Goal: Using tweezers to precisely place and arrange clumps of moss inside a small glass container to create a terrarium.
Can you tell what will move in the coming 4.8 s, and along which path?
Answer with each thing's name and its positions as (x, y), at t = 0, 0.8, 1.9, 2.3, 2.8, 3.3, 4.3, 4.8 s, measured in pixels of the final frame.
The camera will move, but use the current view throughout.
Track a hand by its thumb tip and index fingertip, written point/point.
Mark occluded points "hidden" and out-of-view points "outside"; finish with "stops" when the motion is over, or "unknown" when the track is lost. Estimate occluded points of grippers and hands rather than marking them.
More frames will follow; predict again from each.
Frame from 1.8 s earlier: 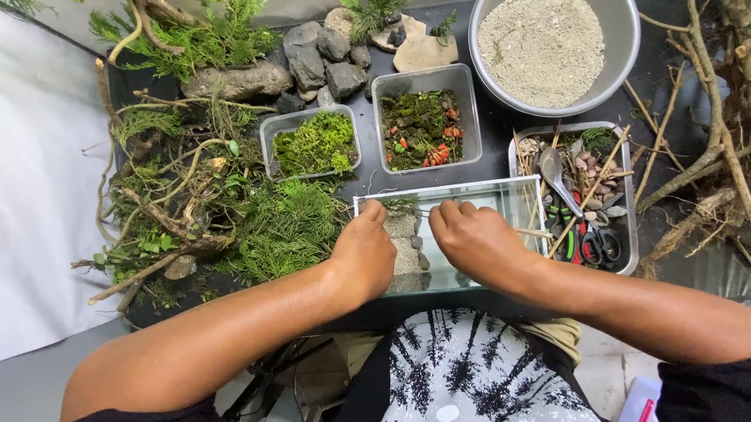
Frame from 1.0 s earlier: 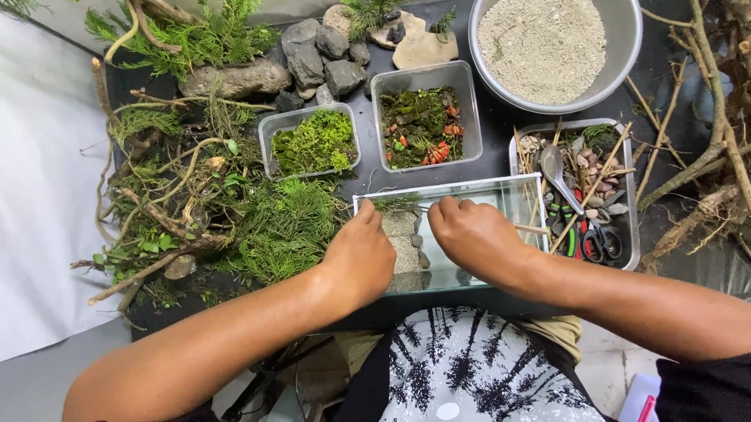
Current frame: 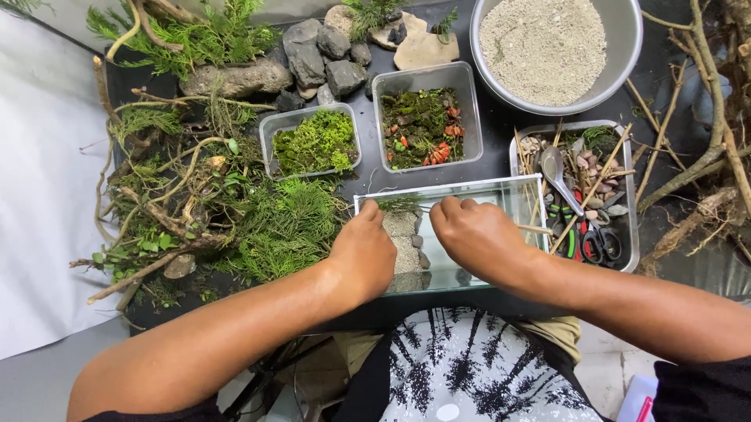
long metal tweezers: (476, 219) (491, 223) (471, 218) (476, 222) (494, 225) (510, 236) (499, 222) (498, 220)
left hand: (386, 259)/(368, 259) (382, 261)/(365, 258) (384, 270)/(373, 252) (384, 271)/(373, 254) (382, 267)/(373, 255) (382, 268)/(380, 262) (386, 260)/(385, 255) (386, 260)/(385, 255)
right hand: (451, 219)/(448, 219) (467, 227)/(460, 225) (445, 217)/(446, 221) (448, 219)/(451, 227) (467, 227)/(463, 225) (480, 233)/(470, 233) (470, 220)/(471, 231) (471, 218)/(469, 224)

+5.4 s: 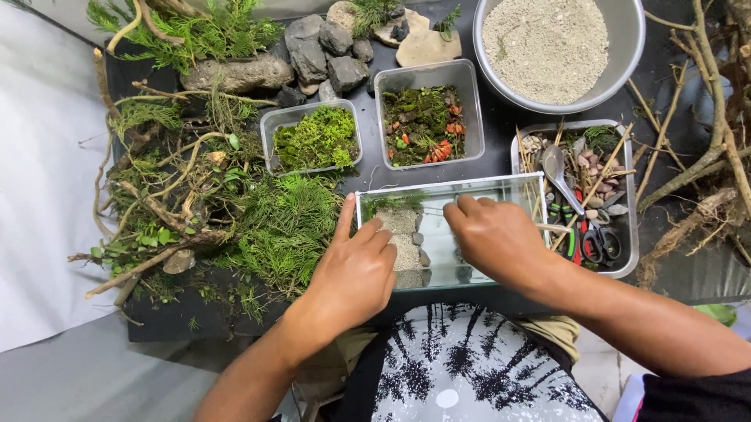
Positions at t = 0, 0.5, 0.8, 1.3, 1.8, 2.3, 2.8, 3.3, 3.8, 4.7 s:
left hand: (387, 265)/(389, 256) (334, 247)/(365, 244) (343, 247)/(371, 239) (348, 246)/(375, 238) (347, 246)/(372, 238) (349, 246)/(374, 238) (353, 246)/(378, 235) stops
right hand: (466, 218)/(463, 225) (465, 218)/(462, 224) (466, 224)/(464, 231) (452, 211)/(451, 218) (470, 214)/(473, 225) (473, 222)/(471, 228) (465, 217)/(462, 219) (460, 217)/(456, 217) (467, 219)/(461, 217) (452, 211)/(450, 219)

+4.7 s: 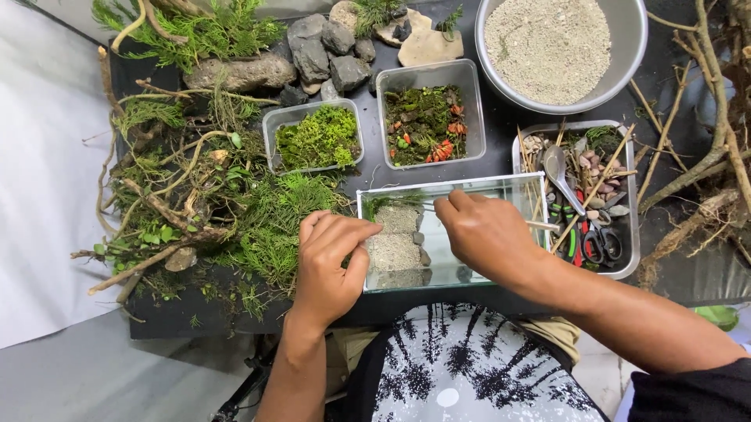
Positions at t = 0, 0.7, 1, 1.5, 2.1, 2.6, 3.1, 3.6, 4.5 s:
long metal tweezers: (479, 215) (485, 217) (491, 221) (516, 220) (613, 180) (631, 188) (635, 180) (599, 150) (615, 145)
left hand: (358, 242)/(383, 232) (358, 242)/(383, 232) (359, 243)/(383, 232) (363, 239)/(379, 223) (382, 239)/(395, 223) (391, 238)/(403, 223) (393, 239)/(403, 224) (382, 234)/(404, 223) (382, 234)/(404, 227)
right hand: (453, 210)/(451, 219) (465, 219)/(460, 225) (467, 222)/(464, 228) (513, 224)/(507, 210) (618, 209)/(631, 190) (619, 209)/(634, 197) (610, 196)/(613, 194) (591, 174)/(590, 162) (598, 169)/(597, 160)

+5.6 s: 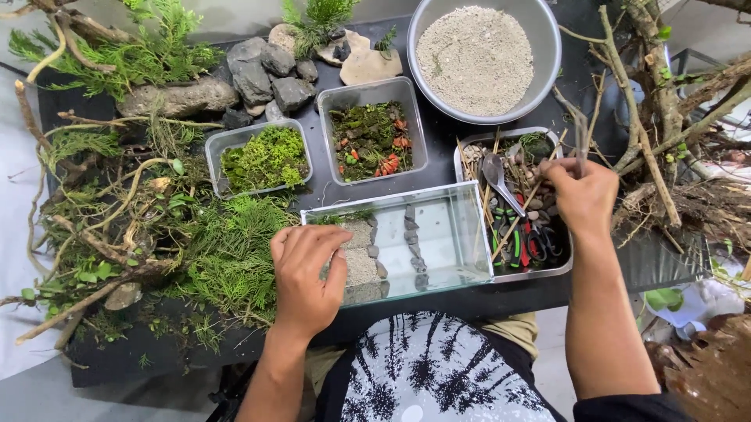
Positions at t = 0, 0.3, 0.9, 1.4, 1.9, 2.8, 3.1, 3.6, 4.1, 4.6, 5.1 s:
long metal tweezers: (580, 147) (597, 161) (390, 223) (399, 220) (459, 230) (448, 219) (424, 210) (415, 215) (429, 219) (420, 215) (420, 218)
small pinkish pebble: (542, 169) (534, 183) hidden hidden (353, 234) (351, 227) stops
left hand: (340, 251)/(351, 238) (362, 255)/(369, 239) (373, 228)/(388, 213) (345, 226)/(366, 208) (341, 232)/(356, 212) (296, 233)/(300, 205) (313, 235)/(318, 211) (319, 236)/(325, 214) (322, 236)/(327, 216) (320, 237)/(326, 217) (299, 237)/(309, 219)
right hand: (544, 165)/(546, 170) (541, 176)/(540, 171) (392, 228)/(386, 221) (404, 234)/(391, 207) (460, 241)/(451, 215) (447, 227)/(438, 215) (413, 218)/(409, 224) (402, 220)/(397, 223) (414, 224)/(408, 227) (407, 221)/(404, 226) (404, 223)/(400, 228)

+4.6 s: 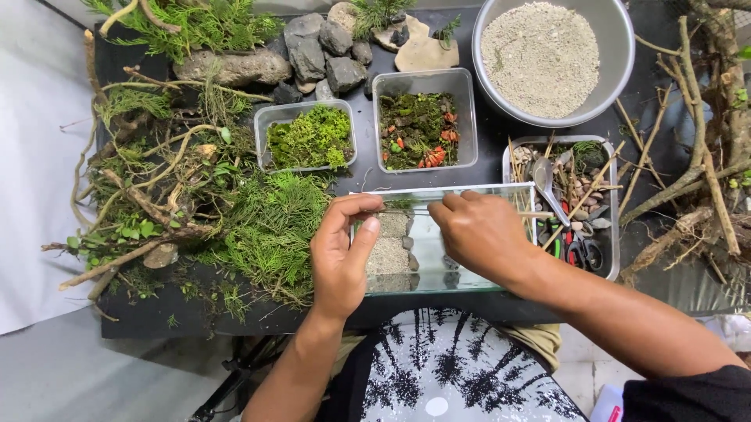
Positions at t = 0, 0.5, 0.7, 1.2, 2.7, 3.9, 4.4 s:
long metal tweezers: (464, 212) (463, 215) (481, 225) (484, 231) stops
left hand: (372, 221)/(378, 202) (350, 220)/(361, 203) (287, 217)/(292, 202) (305, 249)/(307, 239) (324, 213)/(323, 204) (302, 224)/(307, 210) (304, 233)/(305, 193)
right hand: (449, 216)/(445, 222) (446, 218)/(441, 222) (460, 229)/(452, 226) (475, 238)/(473, 224) stops

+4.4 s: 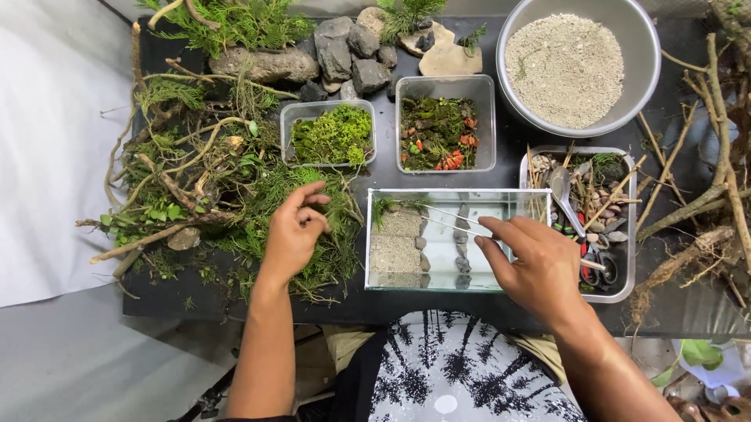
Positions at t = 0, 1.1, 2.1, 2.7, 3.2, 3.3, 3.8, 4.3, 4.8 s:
long metal tweezers: (500, 236) (492, 232) (479, 244) (494, 229) (507, 229) (511, 228) (500, 213) (498, 207) (494, 206)
thin green conifer sprig: hidden (343, 209) (411, 238) (429, 206) (428, 211) (427, 210) (404, 206) stops
left hand: (322, 224)/(326, 185) (326, 210)/(326, 181) (398, 254)/(407, 262) (403, 229)/(400, 210) (409, 219)/(407, 213) (407, 219)/(407, 212) (387, 214)/(385, 180) (382, 205)/(383, 193) (388, 210)/(385, 205)
right hand: (486, 237)/(483, 224) (485, 235)/(484, 219) (517, 263)/(494, 252) (513, 245)/(506, 230) (516, 248)/(509, 218) (516, 243)/(510, 219) (491, 216)/(485, 206) (474, 207)/(470, 208) (478, 207)/(474, 207)

